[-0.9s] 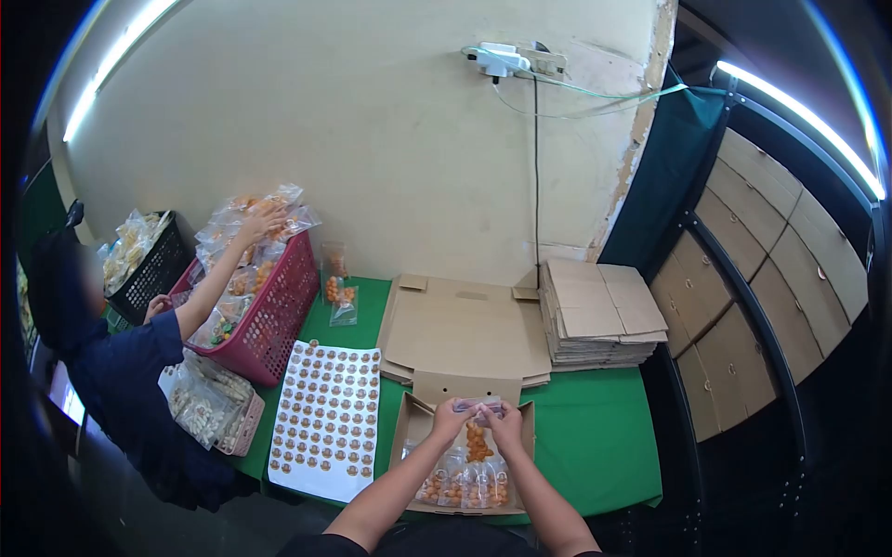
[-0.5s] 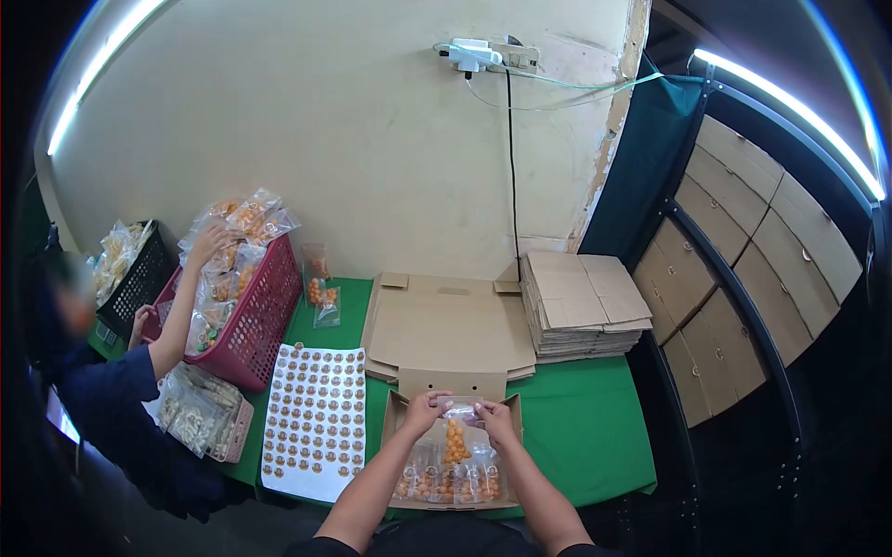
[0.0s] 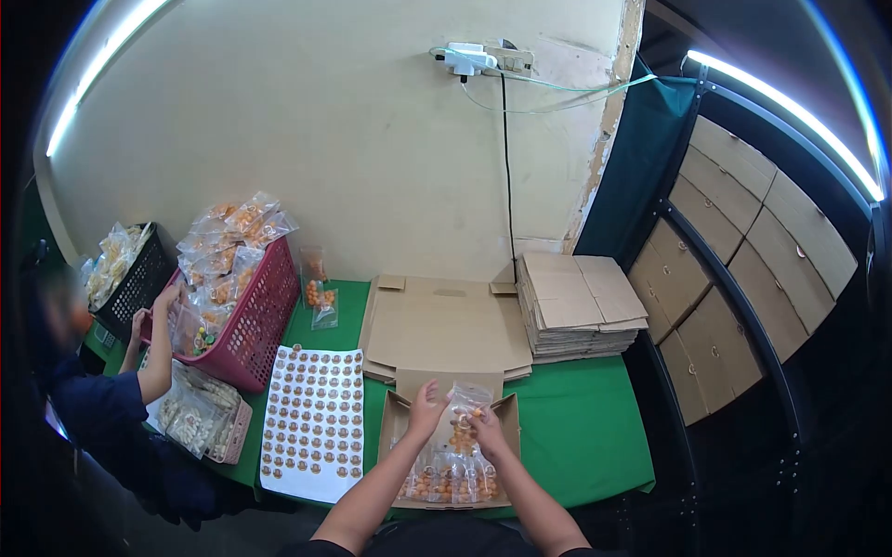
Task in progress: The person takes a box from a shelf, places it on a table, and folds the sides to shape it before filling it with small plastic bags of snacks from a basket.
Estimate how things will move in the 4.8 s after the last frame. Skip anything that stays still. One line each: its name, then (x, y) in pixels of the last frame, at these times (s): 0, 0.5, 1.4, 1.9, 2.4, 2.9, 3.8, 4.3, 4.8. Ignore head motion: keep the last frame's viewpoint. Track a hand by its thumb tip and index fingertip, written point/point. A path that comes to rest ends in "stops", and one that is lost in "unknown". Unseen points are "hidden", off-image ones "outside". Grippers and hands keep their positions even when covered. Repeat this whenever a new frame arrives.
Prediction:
clear bag of orange snacks: (466, 418) (457, 430) (492, 418) (485, 410) (478, 416) (476, 424) (472, 429) (469, 429) (464, 431)
left hand: (443, 392)/(434, 380) (443, 404)/(449, 407) (438, 454)/(433, 442) (448, 437)/(442, 426) (476, 453)/(464, 440) (475, 457)/(467, 444) (470, 451)/(467, 443) (431, 438)/(425, 436) (430, 444)/(425, 441)
right hand: (468, 415)/(469, 404) (456, 432)/(461, 410) (489, 418)/(496, 405) (483, 407)/(489, 392) (478, 422)/(472, 408) (473, 426)/(464, 418) (487, 425)/(478, 416) (480, 431)/(474, 416) (476, 433)/(473, 416)

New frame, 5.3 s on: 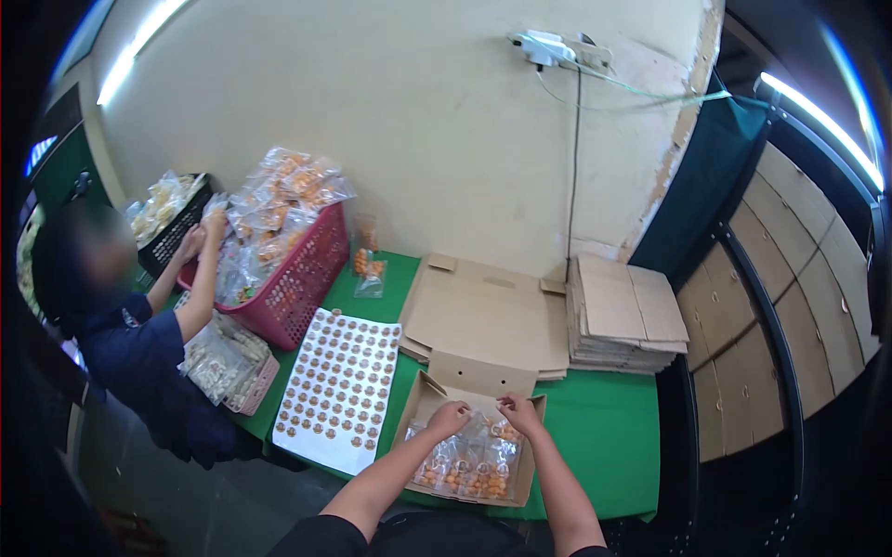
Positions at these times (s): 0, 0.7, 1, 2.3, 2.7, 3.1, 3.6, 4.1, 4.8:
clear bag of orange snacks: hidden hidden hidden (300, 178) (291, 170) (352, 217) (490, 379) (494, 435) (482, 444)
left hand: (471, 416)/(467, 410) (436, 354)/(438, 348) (330, 275)/(336, 270) (291, 190)/(288, 180) (284, 178)/(286, 176) (344, 228)/(350, 225) (488, 378)/(489, 379) (493, 423)/(492, 421) (483, 416)/(483, 420)
right hand: (498, 406)/(500, 399) (464, 355)/(463, 351) (379, 289)/(380, 287) (301, 191)/(314, 195) (283, 185)/(300, 179) (342, 239)/(356, 233) (490, 386)/(494, 380) (507, 418)/(507, 416) (494, 421)/(493, 421)

